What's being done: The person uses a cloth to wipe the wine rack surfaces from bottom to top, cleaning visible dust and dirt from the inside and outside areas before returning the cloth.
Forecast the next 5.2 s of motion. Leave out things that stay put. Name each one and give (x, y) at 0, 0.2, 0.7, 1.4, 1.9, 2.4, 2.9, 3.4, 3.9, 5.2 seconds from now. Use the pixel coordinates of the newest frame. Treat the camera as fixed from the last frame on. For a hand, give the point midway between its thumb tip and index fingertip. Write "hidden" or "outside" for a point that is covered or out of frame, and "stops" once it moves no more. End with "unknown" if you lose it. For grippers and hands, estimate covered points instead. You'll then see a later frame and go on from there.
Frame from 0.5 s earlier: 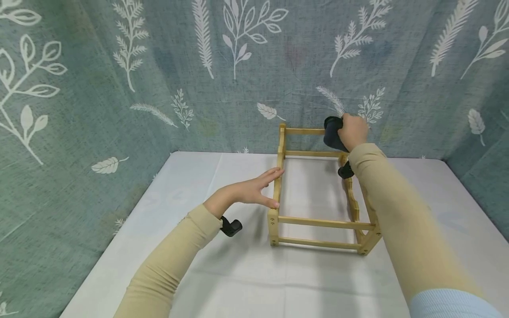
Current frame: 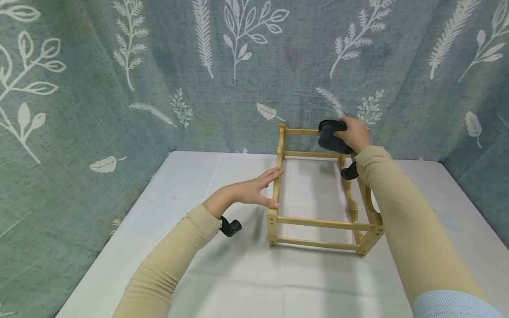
dark blue folded cloth: (332, 137) (323, 137) (297, 139) (342, 130) (367, 132) (365, 144) (374, 157) (379, 160) (400, 148) (394, 185)
wooden wine rack: (320, 189) (320, 189) (320, 189) (320, 189) (320, 189) (320, 189) (319, 190) (313, 196) (310, 196) (304, 185)
right hand: (325, 127) (316, 128) (289, 131) (336, 121) (363, 124) (358, 138) (368, 149) (373, 152) (395, 143) (386, 175)

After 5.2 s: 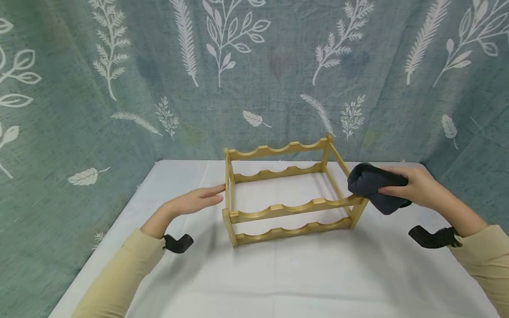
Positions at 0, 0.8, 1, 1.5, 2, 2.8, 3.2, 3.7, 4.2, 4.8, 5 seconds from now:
dark blue folded cloth: (376, 187) (378, 192) (377, 192) (373, 190) (361, 180) (241, 230) (274, 229) (329, 230) (337, 229) (317, 230) (296, 236)
left hand: (217, 191) (223, 187) (224, 181) (224, 184) stops
right hand: (368, 178) (372, 188) (372, 188) (369, 188) (353, 183) (237, 225) (271, 225) (327, 225) (331, 224) (305, 223) (286, 224)

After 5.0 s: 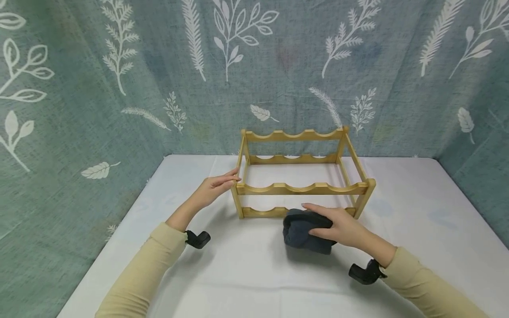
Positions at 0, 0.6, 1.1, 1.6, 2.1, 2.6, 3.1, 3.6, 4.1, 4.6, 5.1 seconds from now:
dark blue folded cloth: (305, 231) (253, 229) (251, 234) (254, 231) (296, 230) (360, 233) (381, 214) (375, 223) (377, 223) (376, 205) (323, 202)
right hand: (294, 219) (241, 220) (244, 240) (247, 230) (287, 227) (350, 228) (374, 209) (366, 218) (369, 218) (373, 203) (320, 202)

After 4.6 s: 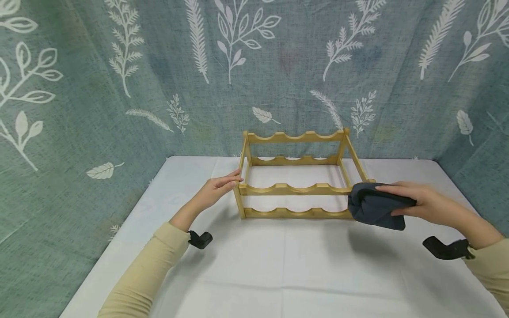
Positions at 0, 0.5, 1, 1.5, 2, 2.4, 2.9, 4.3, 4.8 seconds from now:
dark blue folded cloth: (376, 205) (325, 202) (270, 205) (260, 209) (340, 212) (378, 213) (331, 212) (329, 210) (383, 204)
right hand: (373, 203) (321, 201) (266, 203) (256, 204) (338, 207) (375, 207) (326, 208) (324, 205) (382, 196)

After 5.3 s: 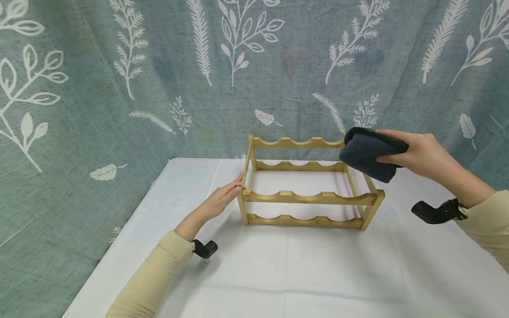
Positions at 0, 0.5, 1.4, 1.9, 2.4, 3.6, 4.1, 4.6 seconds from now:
dark blue folded cloth: (369, 154) (323, 158) (280, 181) (318, 186) hidden (291, 180) (334, 186) (315, 179)
wooden wine rack: (306, 183) (316, 195) (321, 204) stops
left hand: (234, 190) (239, 204) (242, 209) stops
right hand: (365, 145) (315, 150) (272, 176) (308, 180) unknown

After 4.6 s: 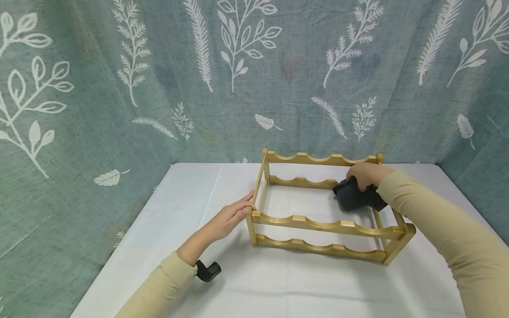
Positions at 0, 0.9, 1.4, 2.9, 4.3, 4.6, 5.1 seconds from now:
dark blue folded cloth: (315, 181) (281, 167) (324, 167) (300, 163) (387, 142) (394, 152) (395, 173)

